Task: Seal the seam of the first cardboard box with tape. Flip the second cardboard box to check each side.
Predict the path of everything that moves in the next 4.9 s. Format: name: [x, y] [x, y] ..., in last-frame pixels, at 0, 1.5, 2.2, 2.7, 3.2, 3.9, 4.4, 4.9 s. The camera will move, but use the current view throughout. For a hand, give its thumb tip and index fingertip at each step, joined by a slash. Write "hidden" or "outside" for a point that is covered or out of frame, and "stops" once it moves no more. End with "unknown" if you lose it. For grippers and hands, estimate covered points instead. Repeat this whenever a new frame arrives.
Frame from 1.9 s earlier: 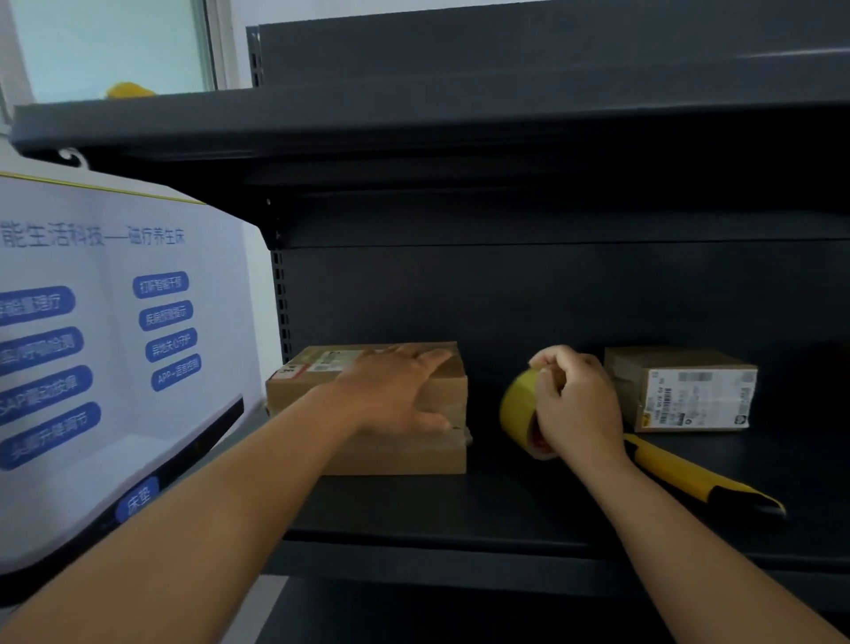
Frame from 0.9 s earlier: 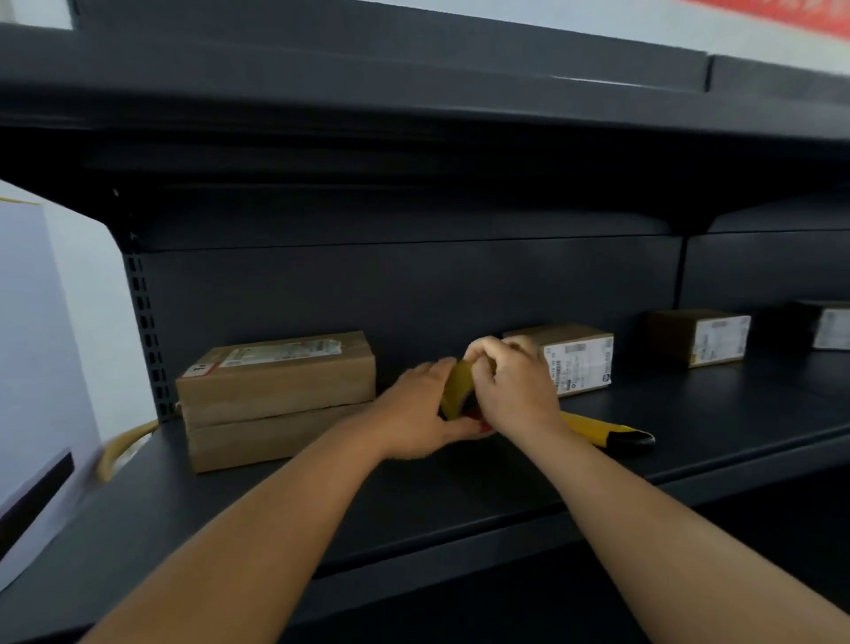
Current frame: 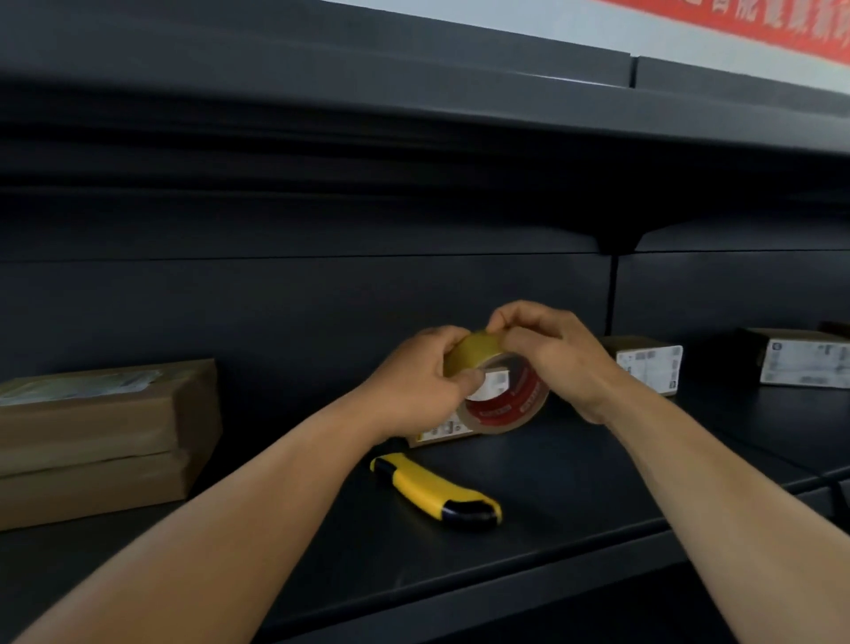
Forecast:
yellow tape roll: [495, 382] [615, 382] stops
small cardboard box: [445, 422] [462, 396] [461, 361] [453, 351] [464, 349] [463, 348] [471, 346] [485, 388]
left hand: [486, 366]/[483, 332] [406, 357]/[392, 377] [430, 383]/[395, 352] [469, 394]/[413, 296] [452, 401]/[418, 306] [451, 404]/[383, 314] [452, 413]/[410, 303] [482, 404]/[427, 335]
right hand: [497, 335]/[483, 339] [494, 342]/[507, 335] [494, 346]/[500, 344] [492, 340]/[477, 343] [492, 350]/[489, 341] [519, 325]/[504, 323] [507, 352]/[523, 345] [523, 325]/[522, 340]

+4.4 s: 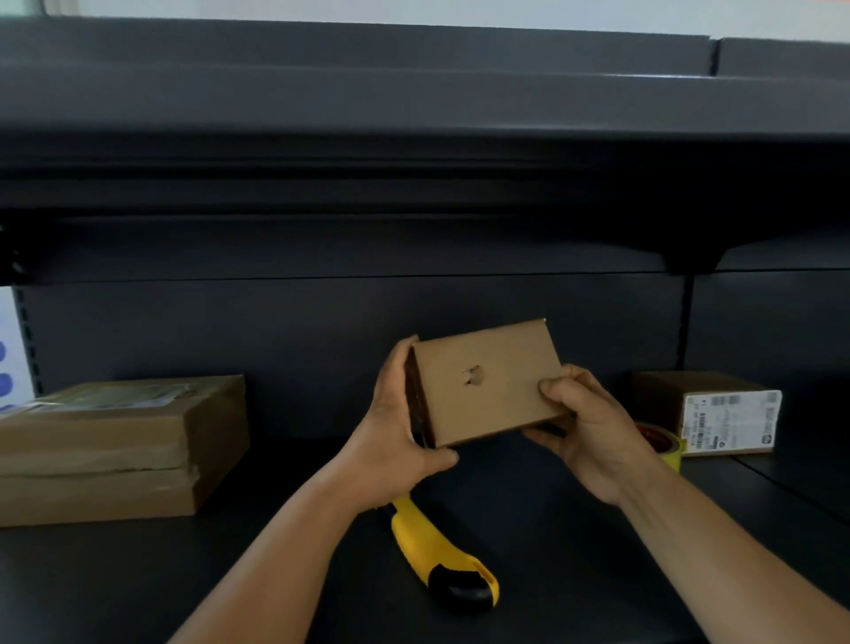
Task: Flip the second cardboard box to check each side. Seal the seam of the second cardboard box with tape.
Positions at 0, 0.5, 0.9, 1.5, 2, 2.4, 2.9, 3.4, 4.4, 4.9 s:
yellow tape roll: [657, 446] [657, 446] [623, 461] [605, 417] [509, 342] [479, 364] [507, 334] [497, 351] [416, 378] [449, 337]
small cardboard box: [486, 382] [504, 430] [491, 479] stops
left hand: [462, 457]/[421, 331] [494, 452]/[445, 365] [484, 496]/[457, 419] [489, 429]/[451, 373] [520, 386]/[496, 305] [457, 370]/[482, 335] [473, 360]/[470, 322] [471, 350]/[471, 353] [432, 342]/[416, 315] [417, 335]/[422, 336]
right hand: [533, 391]/[552, 383] [552, 361]/[557, 375] [605, 439]/[602, 413] [617, 399]/[598, 380] [530, 320]/[528, 303] [495, 326]/[488, 325] [479, 324]/[479, 306] [479, 330]/[476, 324] [425, 341]/[417, 346] [458, 349]/[468, 328]

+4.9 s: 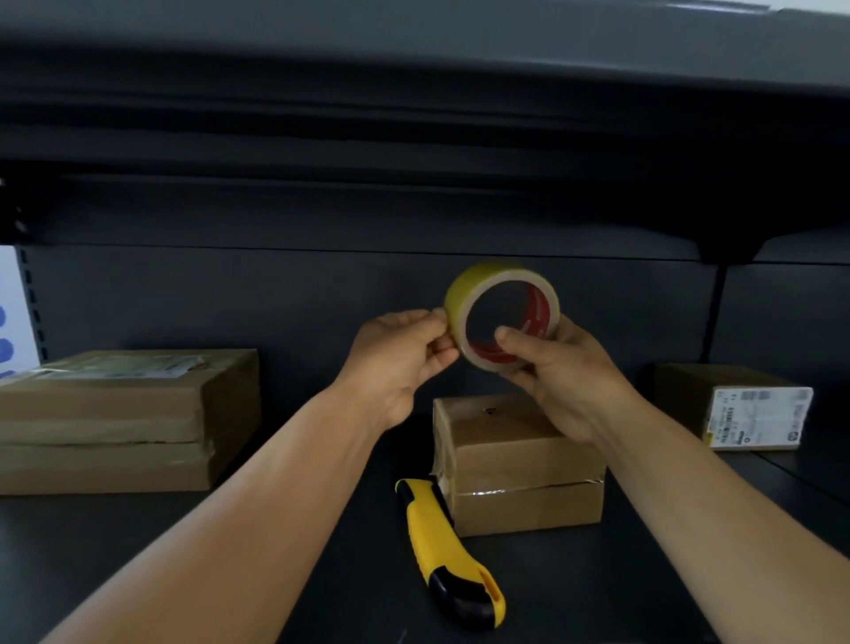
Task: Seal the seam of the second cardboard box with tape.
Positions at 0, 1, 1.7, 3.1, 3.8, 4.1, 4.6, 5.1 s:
yellow tape roll: [502, 315] [573, 360] [579, 362] [593, 363] [592, 364] [589, 365] [591, 367] [561, 363]
left hand: [448, 314]/[452, 315] [425, 381]/[420, 372] [434, 388]/[429, 381] [469, 391]/[435, 373] [519, 459]/[522, 387] [537, 487]/[516, 385] [532, 477]/[515, 380] [528, 481]/[499, 381]
right hand: [491, 330]/[499, 309] [569, 330]/[564, 301] [555, 327]/[547, 297] [571, 332]/[549, 308] [569, 331]/[549, 308] [570, 334]/[550, 305] [578, 352]/[600, 332] [553, 376]/[564, 370]

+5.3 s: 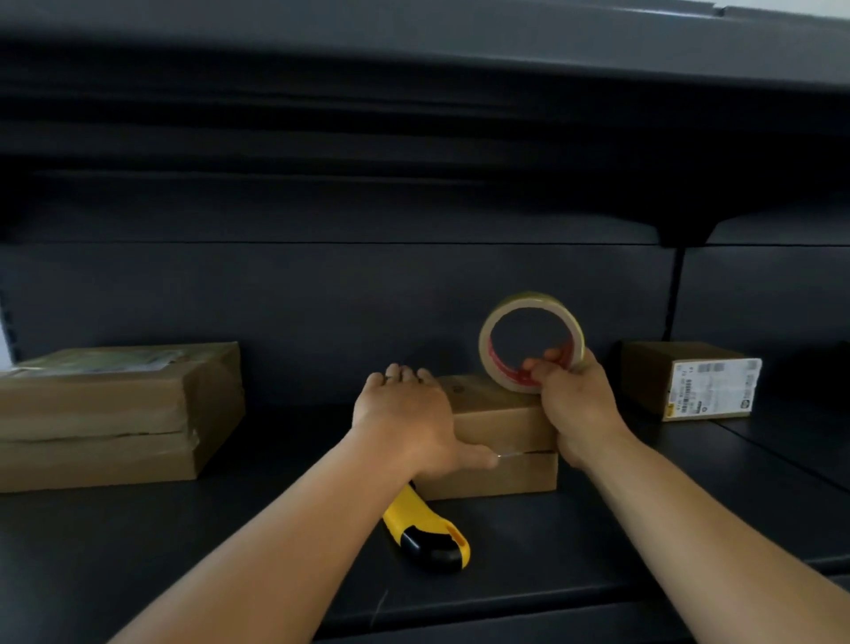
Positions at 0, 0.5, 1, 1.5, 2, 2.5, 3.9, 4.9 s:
yellow tape roll: [531, 343] [553, 339] [574, 338] [636, 314] [627, 288] [564, 286] [535, 334] [641, 389]
small cardboard box: [486, 437] [491, 439] [484, 439] [510, 410] [517, 400] [492, 416] [520, 436] [516, 430]
left hand: [499, 453]/[432, 360] [487, 444]/[474, 365] [543, 452]/[496, 373] [551, 410]/[512, 343] [534, 412]/[469, 344] [520, 385]/[486, 306] [517, 429]/[465, 340] [507, 433]/[474, 369]
right hand: [530, 356]/[539, 352] [529, 354]/[535, 354] [527, 357]/[538, 357] [583, 333]/[579, 318] [548, 319]/[546, 315] [516, 316]/[514, 309] [498, 334]/[497, 317] [622, 370]/[584, 348]

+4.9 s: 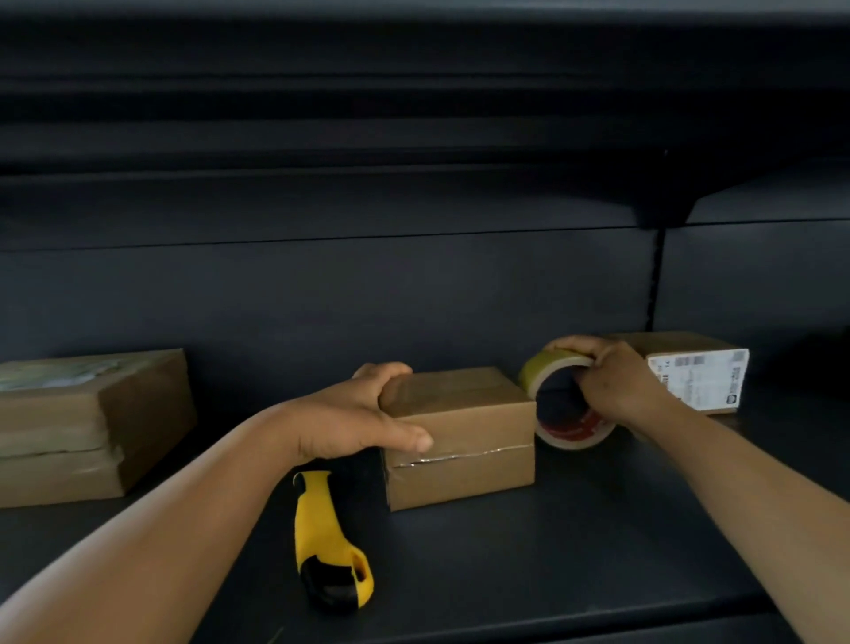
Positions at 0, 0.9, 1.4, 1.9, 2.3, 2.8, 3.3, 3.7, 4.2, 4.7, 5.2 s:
yellow tape roll: [567, 398] [563, 412] [562, 419] [539, 417] [539, 417] [539, 417] [539, 417] [556, 410] [561, 412] [561, 396] [575, 388]
small cardboard box: [458, 438] [446, 438] [433, 436] stops
yellow and black utility knife: [329, 542] [329, 542] [329, 542] [329, 542] [329, 542] [306, 492] [603, 402] [660, 451] [669, 491] [673, 510] [661, 525]
left hand: [435, 446]/[422, 371] [536, 432]/[512, 368] [516, 432]/[501, 363] [506, 328]/[484, 295] [421, 291]/[428, 305] [383, 306]/[400, 306] [478, 324]/[488, 318] [561, 371]/[525, 391] [571, 375]/[533, 403] [547, 391]/[548, 394] [547, 391]/[546, 393]
right hand: [586, 367]/[544, 344] [568, 389]/[532, 349] [570, 389]/[528, 350] [548, 407]/[536, 335] [373, 469]/[358, 395] [295, 511]/[304, 466] [559, 359]/[538, 360] [603, 379]/[584, 376] [580, 417]/[551, 354] [564, 437]/[515, 373] [555, 462]/[503, 411]

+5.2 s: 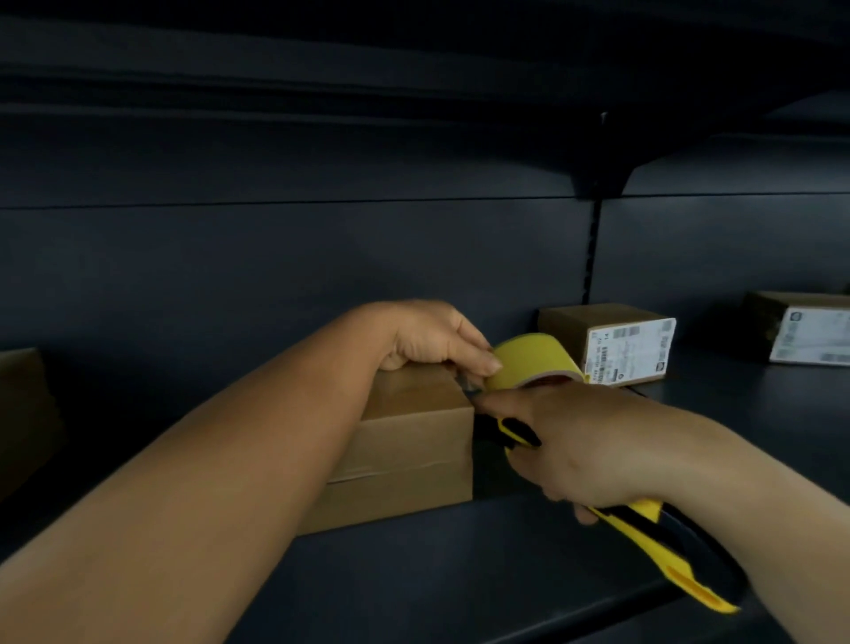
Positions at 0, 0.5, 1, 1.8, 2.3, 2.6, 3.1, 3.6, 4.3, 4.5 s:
yellow tape roll: [534, 372] [541, 383] [540, 360] [545, 367] [543, 375] [541, 375] [533, 382] [541, 382] [613, 413] [625, 428]
small cardboard box: [396, 449] [396, 449] [396, 449] [396, 449] [384, 452] [381, 441] [388, 395] [374, 376] [368, 368] [368, 368]
yellow and black utility knife: [622, 511] [542, 450] [623, 467] stops
left hand: [495, 372]/[495, 374] [494, 373]/[490, 378] [503, 358]/[493, 369] [512, 342]/[495, 362] [470, 467]/[472, 412] [416, 432]/[400, 364] [429, 401]/[415, 355] [380, 370]/[381, 347] [493, 342]/[518, 333] [499, 342]/[519, 336]
right hand: [508, 451]/[450, 398] [513, 448]/[490, 424] [483, 363]/[503, 335] [513, 352]/[523, 365] [503, 352]/[511, 358] [499, 352]/[509, 359] [495, 356]/[502, 358] [490, 355]/[500, 358] [492, 352]/[493, 354] [488, 358]/[494, 355]

